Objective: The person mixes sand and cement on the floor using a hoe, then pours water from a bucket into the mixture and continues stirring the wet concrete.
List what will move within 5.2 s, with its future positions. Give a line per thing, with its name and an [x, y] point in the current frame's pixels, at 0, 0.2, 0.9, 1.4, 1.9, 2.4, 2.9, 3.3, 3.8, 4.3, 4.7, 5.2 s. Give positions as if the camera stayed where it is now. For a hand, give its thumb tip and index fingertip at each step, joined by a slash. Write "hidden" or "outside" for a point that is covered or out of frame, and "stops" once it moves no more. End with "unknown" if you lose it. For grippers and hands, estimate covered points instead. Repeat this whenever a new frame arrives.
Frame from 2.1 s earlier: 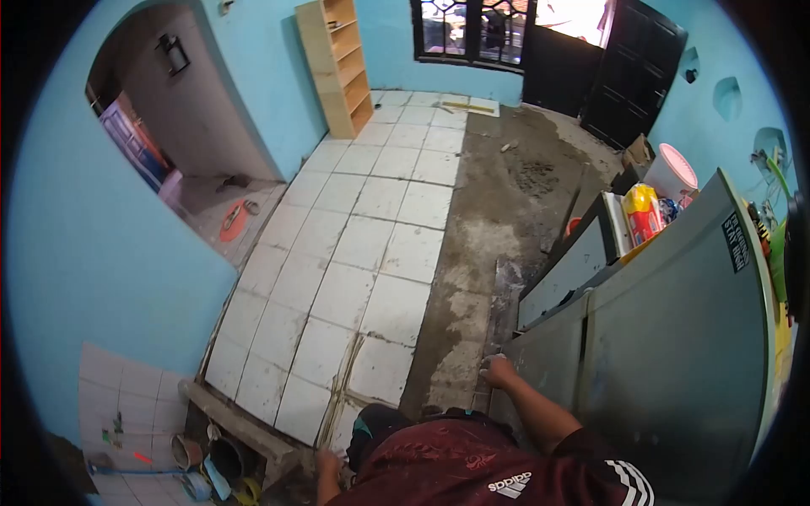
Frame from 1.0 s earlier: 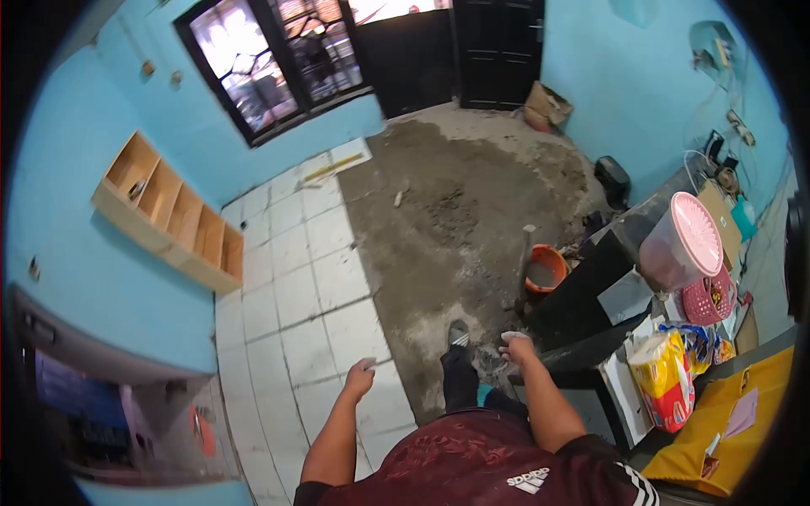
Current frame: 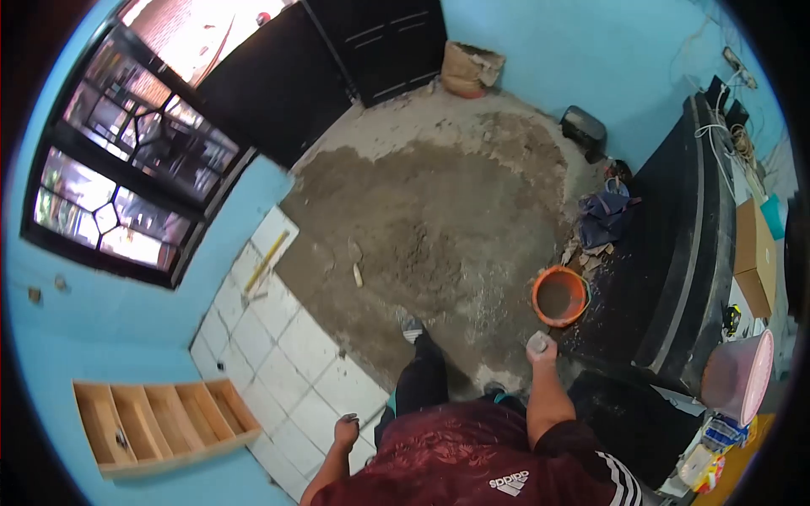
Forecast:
hoe with long wooden handle: [538, 345] [515, 346] [486, 257] [474, 253] [578, 163] [544, 201] [534, 209] [491, 249] [479, 280] [525, 213] [502, 236] [440, 301]
left hand: [356, 422]/[356, 416] [352, 338]/[356, 329] [441, 243]/[440, 242] [460, 169]/[459, 178] [509, 159]/[506, 157] [497, 183]/[495, 183] [474, 197]/[474, 198] [405, 240]/[408, 239] [401, 312]/[399, 310] [466, 200]/[466, 198] [436, 222]/[436, 223] [363, 318]/[363, 316]
right hand: [543, 335]/[541, 332] [493, 325]/[494, 325] [440, 235]/[443, 234] [482, 168]/[482, 173] [546, 87]/[556, 84] [528, 158]/[533, 163] [505, 163]/[506, 168] [464, 207]/[468, 211] [436, 238]/[446, 240] [499, 170]/[500, 173] [478, 193]/[477, 195] [407, 272]/[407, 275]

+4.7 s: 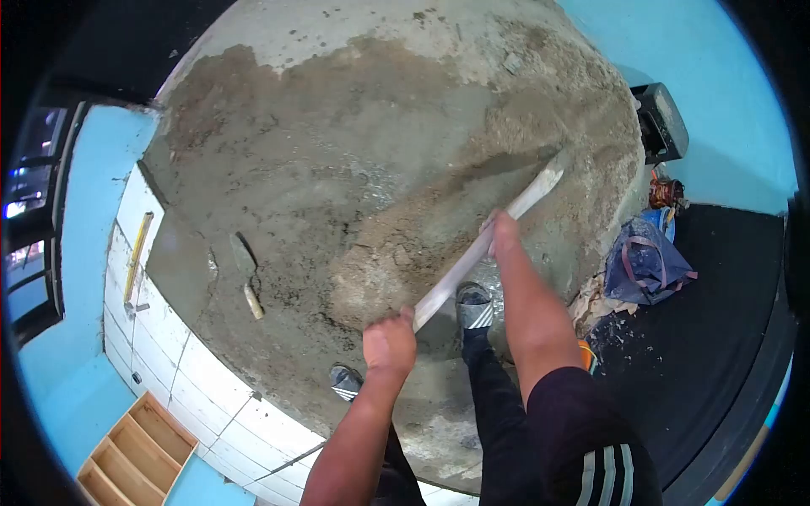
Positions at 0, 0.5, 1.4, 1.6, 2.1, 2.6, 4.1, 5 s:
hoe with long wooden handle: [491, 235] [364, 360] [540, 252] [514, 275] [355, 369] [459, 309] [317, 430] [355, 410]
left hand: [402, 326]/[403, 322] [286, 488]/[283, 483] [454, 315]/[453, 307] [412, 346]/[414, 337] [254, 463]/[253, 458] [369, 447]/[364, 442] outside outside
right hand: [496, 209]/[493, 214] [336, 379]/[337, 387] [544, 232]/[543, 236] [519, 254]/[517, 257] [338, 367]/[340, 372] [447, 310]/[442, 319] [318, 430]/[328, 425] [358, 411]/[369, 396]

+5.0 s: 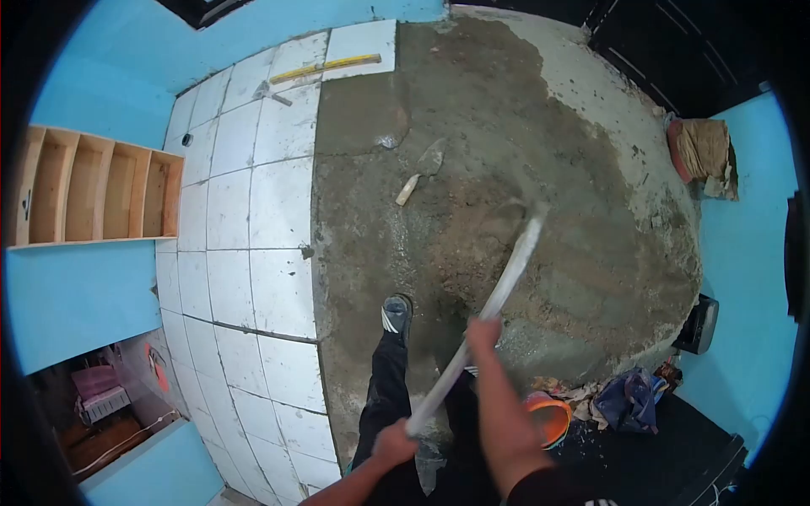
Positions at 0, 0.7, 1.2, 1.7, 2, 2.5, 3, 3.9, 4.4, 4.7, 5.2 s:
hoe with long wooden handle: [489, 314] [517, 260] [525, 249] [524, 241] [526, 251] [521, 270] [531, 223] [494, 283] [468, 240] [482, 290] [477, 253]
pointed trowel with pale handle: [420, 173] [420, 173] [423, 172] [434, 113] [438, 107] stops
left hand: [413, 441]/[408, 429] [403, 270]/[399, 269] [412, 196]/[403, 189] [434, 132]/[420, 128] [443, 196]/[435, 198] [456, 451]/[447, 430] [494, 341]/[483, 320] [409, 437]/[406, 424] [429, 378]/[422, 367] [410, 451]/[407, 443] [436, 440]/[436, 422]
right hand: [475, 320]/[487, 317] [511, 262]/[536, 248] [518, 261]/[539, 248] [517, 255]/[541, 242] [520, 254]/[542, 244] [513, 270]/[537, 257] [537, 194]/[554, 190] [477, 281]/[505, 265] [469, 217]/[491, 202] [452, 296]/[481, 280] [456, 252]/[473, 238]

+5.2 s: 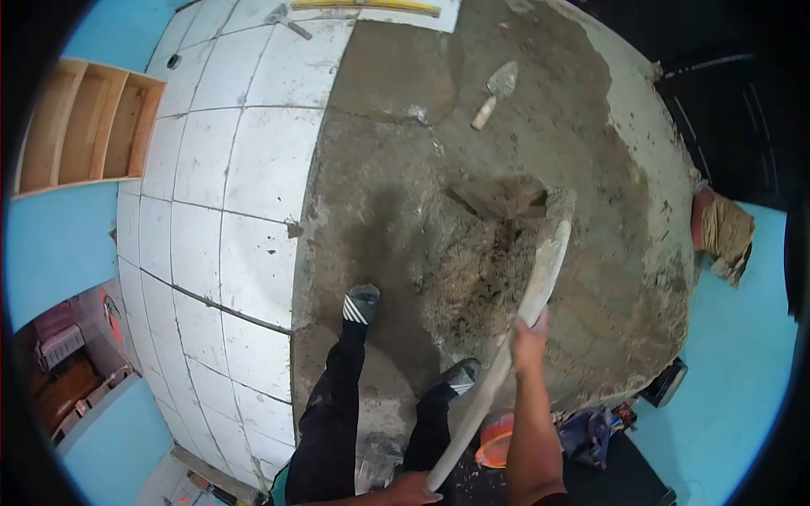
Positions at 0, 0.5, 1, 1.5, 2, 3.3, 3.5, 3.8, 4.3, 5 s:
hoe with long wooden handle: [529, 314] [476, 223] [534, 294] [583, 300] [649, 317] [669, 291] [654, 298] [588, 293] [503, 292] [595, 294]
left hand: [440, 493]/[438, 471] [504, 371]/[490, 362] [585, 419]/[573, 416] [590, 452]/[576, 439] [605, 424]/[607, 394] [672, 382]/[664, 367] [664, 390]/[656, 371] [636, 408]/[621, 401] [626, 321]/[610, 329] [693, 331]/[680, 330]
right hand: [515, 316]/[532, 299] [464, 202]/[469, 197] [534, 310]/[538, 283] [573, 312]/[578, 289] [615, 408]/[611, 387] [650, 317]/[641, 312] [606, 256]/[596, 265] [552, 248]/[553, 249] [479, 286]/[485, 287] [610, 307]/[610, 305]

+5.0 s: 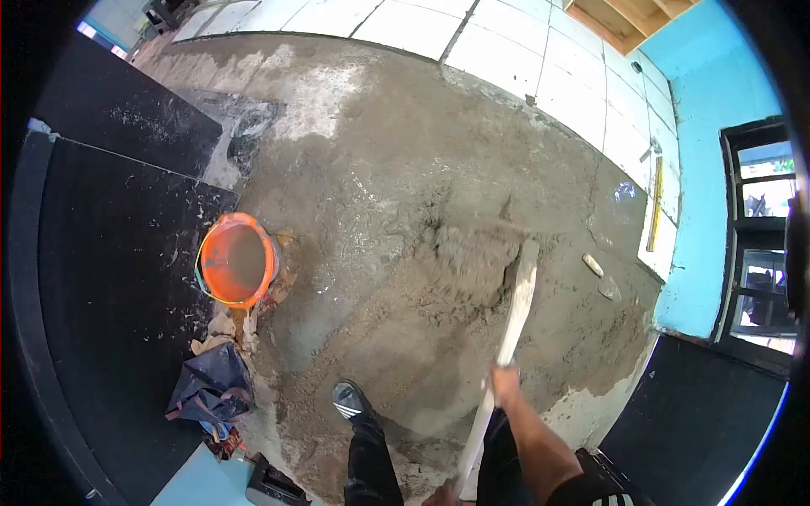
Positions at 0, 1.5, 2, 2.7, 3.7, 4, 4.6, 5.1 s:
hoe with long wooden handle: [510, 342] [537, 296] [512, 336] [533, 349] [517, 357] [515, 343] [523, 317] [495, 352]
left hand: [456, 498]/[445, 482] [500, 429]/[490, 415] [465, 482]/[455, 467] [466, 491]/[458, 482] outside/[446, 500] [461, 499]/[457, 486] [475, 480]/[467, 469] outside/[452, 494]
right hand: [491, 366]/[489, 368] [530, 291]/[526, 299] [501, 344]/[496, 350] [515, 373]/[520, 367] [488, 398]/[506, 379] [489, 370]/[520, 352] [506, 329]/[535, 307] [482, 360]/[498, 349]

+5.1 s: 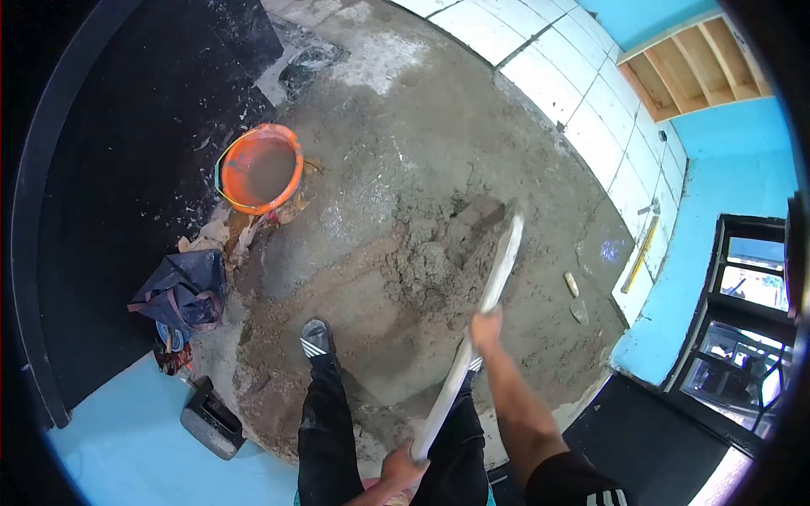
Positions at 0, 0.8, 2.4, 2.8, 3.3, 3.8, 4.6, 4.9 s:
hoe with long wooden handle: [487, 306] [475, 258] [501, 317] [502, 314] [478, 338] [485, 325] [473, 328] [477, 317]
left hand: [426, 462]/[412, 444] [451, 435]/[440, 419] [499, 487]/[496, 490] [469, 489]/[461, 485] [421, 484]/[414, 476] [418, 470]/[412, 462] [410, 473]/[402, 465] [413, 467]/[409, 457]
right hand: [473, 312]/[487, 308] [459, 273]/[474, 257] [480, 346]/[494, 328] [484, 337]/[493, 320] [449, 371]/[463, 358] [459, 347]/[469, 338] [439, 356]/[451, 349] [454, 340]/[467, 335]

